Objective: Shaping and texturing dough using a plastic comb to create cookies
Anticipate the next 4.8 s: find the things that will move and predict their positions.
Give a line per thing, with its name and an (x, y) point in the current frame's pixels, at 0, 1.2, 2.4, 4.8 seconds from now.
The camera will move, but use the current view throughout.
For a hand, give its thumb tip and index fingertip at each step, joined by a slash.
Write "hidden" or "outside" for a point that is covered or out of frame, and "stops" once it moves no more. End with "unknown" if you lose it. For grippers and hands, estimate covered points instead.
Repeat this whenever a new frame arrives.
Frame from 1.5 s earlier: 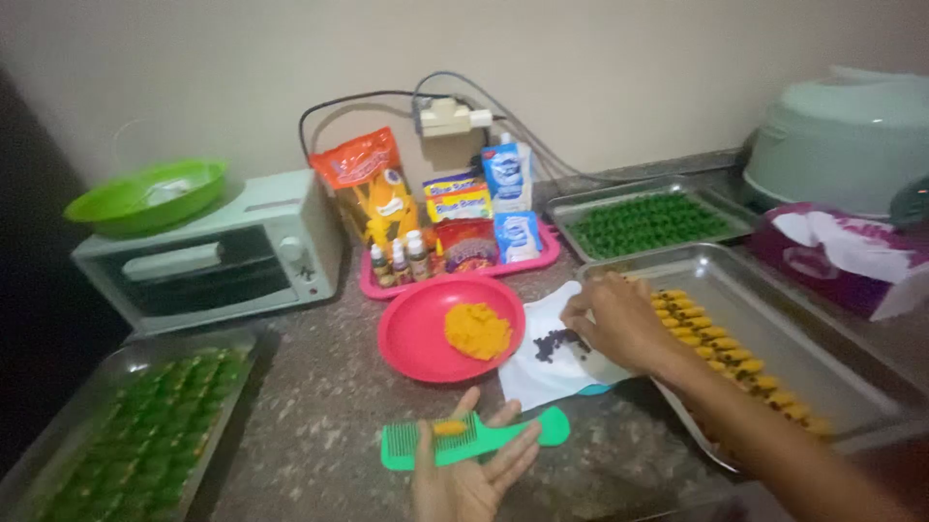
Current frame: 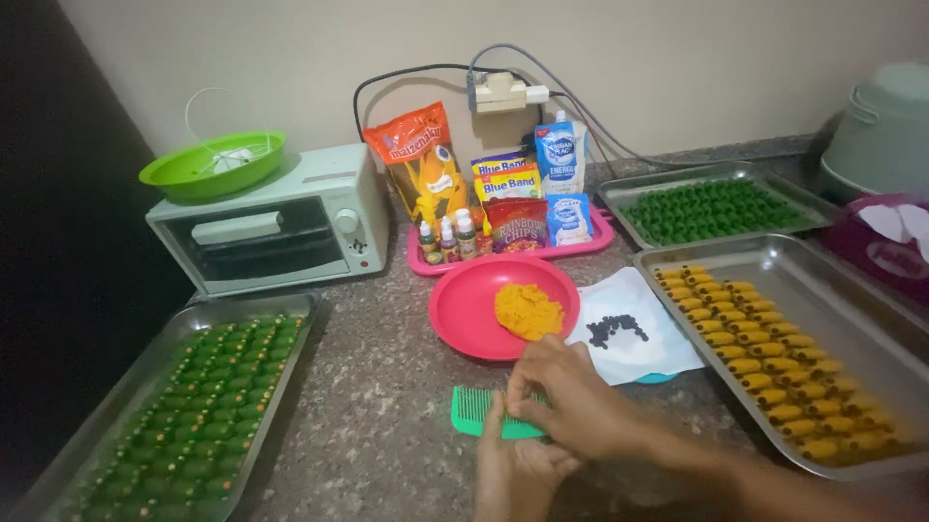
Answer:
green plastic comb: (511, 416) (545, 422) (522, 423) hidden
oblong yellow dough cookie: hidden (525, 406) (519, 407) (732, 276)
right hand: (509, 406)/(518, 413) (636, 332)/(653, 319) (518, 394)/(523, 411) (732, 281)/(731, 279)

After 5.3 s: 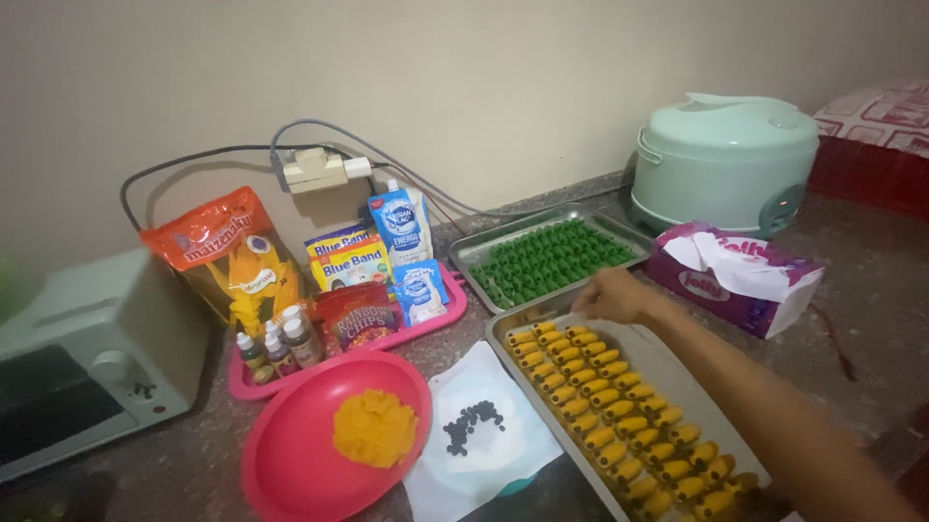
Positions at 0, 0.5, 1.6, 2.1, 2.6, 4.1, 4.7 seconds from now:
small piece of yellow dough: hidden hidden hidden (370, 394) (357, 398) outside outside
right hand: (577, 313)/(572, 311) (446, 361)/(437, 364) (366, 396)/(368, 408) (370, 377)/(361, 380) (351, 410)/(348, 392) (343, 411)/(344, 412) (365, 394)/(377, 390)

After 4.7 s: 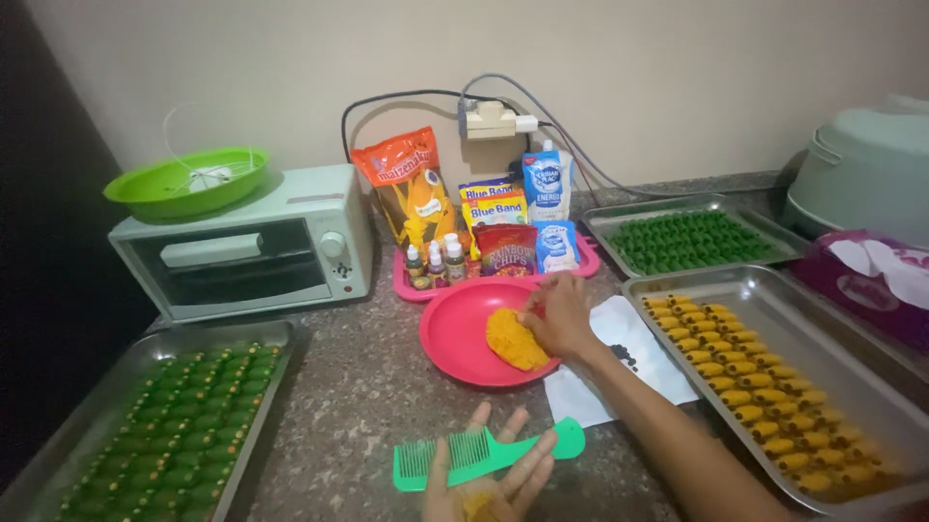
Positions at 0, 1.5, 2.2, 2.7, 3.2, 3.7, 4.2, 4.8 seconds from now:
green plastic comb: (489, 454) (475, 460) (494, 456) (483, 459) (483, 452) (464, 446) (441, 439) (482, 444)
small piece of yellow dough: (476, 503) (476, 520) hidden hidden hidden hidden (512, 490) (533, 493)
left hand: (439, 437)/(485, 408) (441, 449)/(486, 411) (446, 438)/(487, 410) (434, 446)/(476, 404) (429, 439)/(471, 396) (431, 438)/(479, 378) (415, 455)/(414, 365) (466, 455)/(456, 371)
right hand: (517, 315)/(527, 315) (500, 502)/(479, 506) (410, 521)/(380, 449) (426, 518)/(395, 427) (451, 492)/(416, 409) (447, 419)/(426, 347) (487, 380)/(490, 329) (498, 387)/(508, 330)

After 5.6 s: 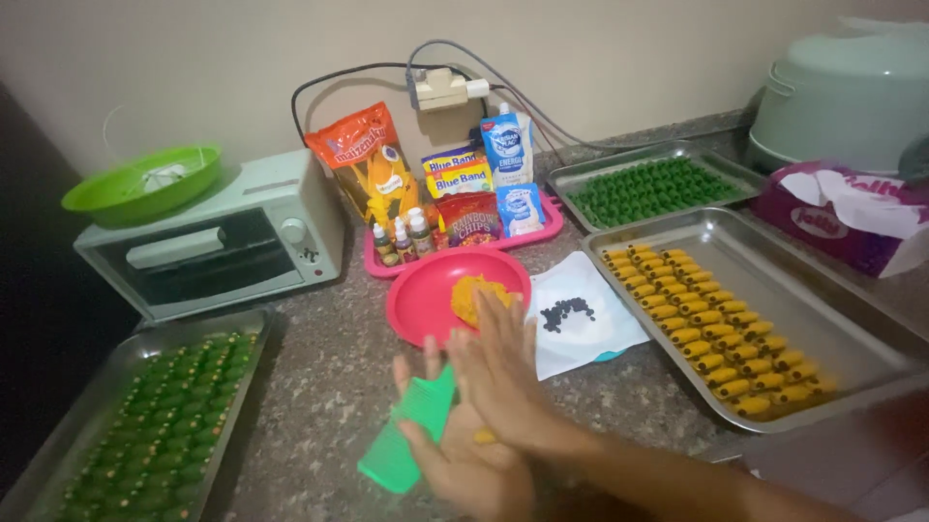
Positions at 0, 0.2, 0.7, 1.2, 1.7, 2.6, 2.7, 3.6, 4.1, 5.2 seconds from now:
green plastic comb: (418, 418) (429, 404) (431, 409) (488, 422) (538, 426) (484, 411) (482, 412) (501, 420) (513, 422) (513, 404)
small piece of yellow dough: (485, 436) (492, 431) (468, 426) (493, 427) (525, 420) (478, 418) (480, 423) (493, 406) (505, 404) (489, 387)
left hand: (397, 426)/(396, 362) (397, 417)/(406, 359) (383, 420)/(420, 355) (447, 420)/(492, 363) (565, 385)/(563, 359) (452, 403)/(489, 356) (452, 404)/(491, 356) (471, 399)/(535, 376) (482, 403)/(530, 372) (465, 377)/(523, 363)
right hand: (465, 334)/(475, 289) (485, 328)/(482, 295) (471, 437)/(461, 422) (473, 389)/(454, 363) (489, 331)/(472, 322) (480, 422)/(468, 417) (481, 427)/(468, 420) (501, 392)/(479, 358) (517, 410)/(516, 404) (605, 284)/(588, 294)

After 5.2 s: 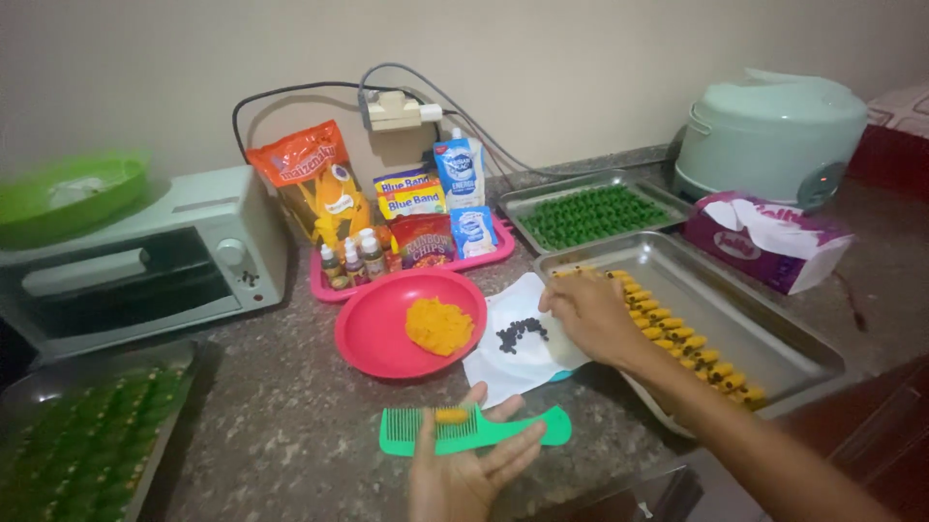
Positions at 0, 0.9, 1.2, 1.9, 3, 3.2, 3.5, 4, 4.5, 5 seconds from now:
left hand: (425, 405)/(483, 388) (438, 404)/(493, 390) stops
right hand: (561, 305)/(544, 316) (546, 332)/(545, 335) (479, 377)/(479, 384) (463, 394)/(460, 406) (555, 322)/(549, 334) (547, 331)/(545, 334) (546, 328)/(544, 337) (549, 326)/(545, 342) (510, 349)/(512, 357) (452, 417)/(460, 433)

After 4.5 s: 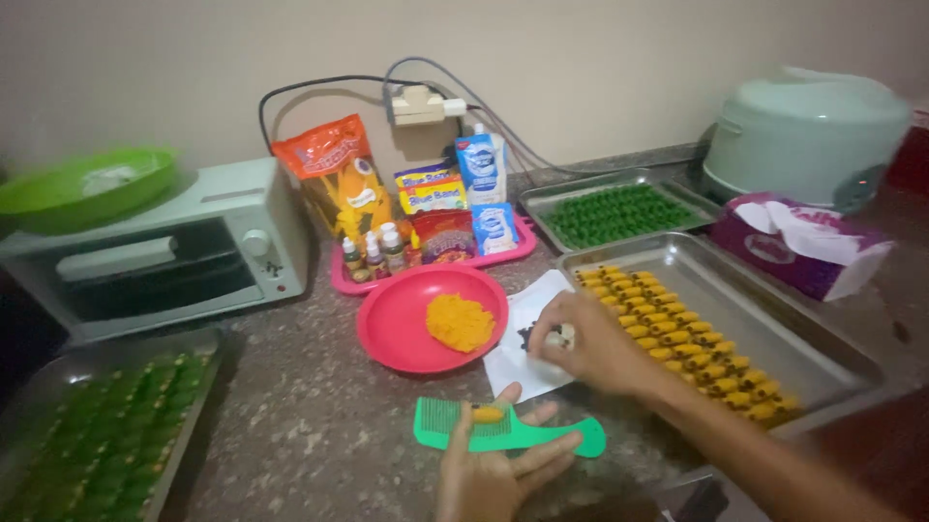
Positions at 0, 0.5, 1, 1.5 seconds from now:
green plastic comb: (508, 431) (477, 429) stops
right hand: (532, 348)/(535, 357) (473, 415)/(481, 431) (473, 417)/(472, 417) (470, 414)/(466, 410)

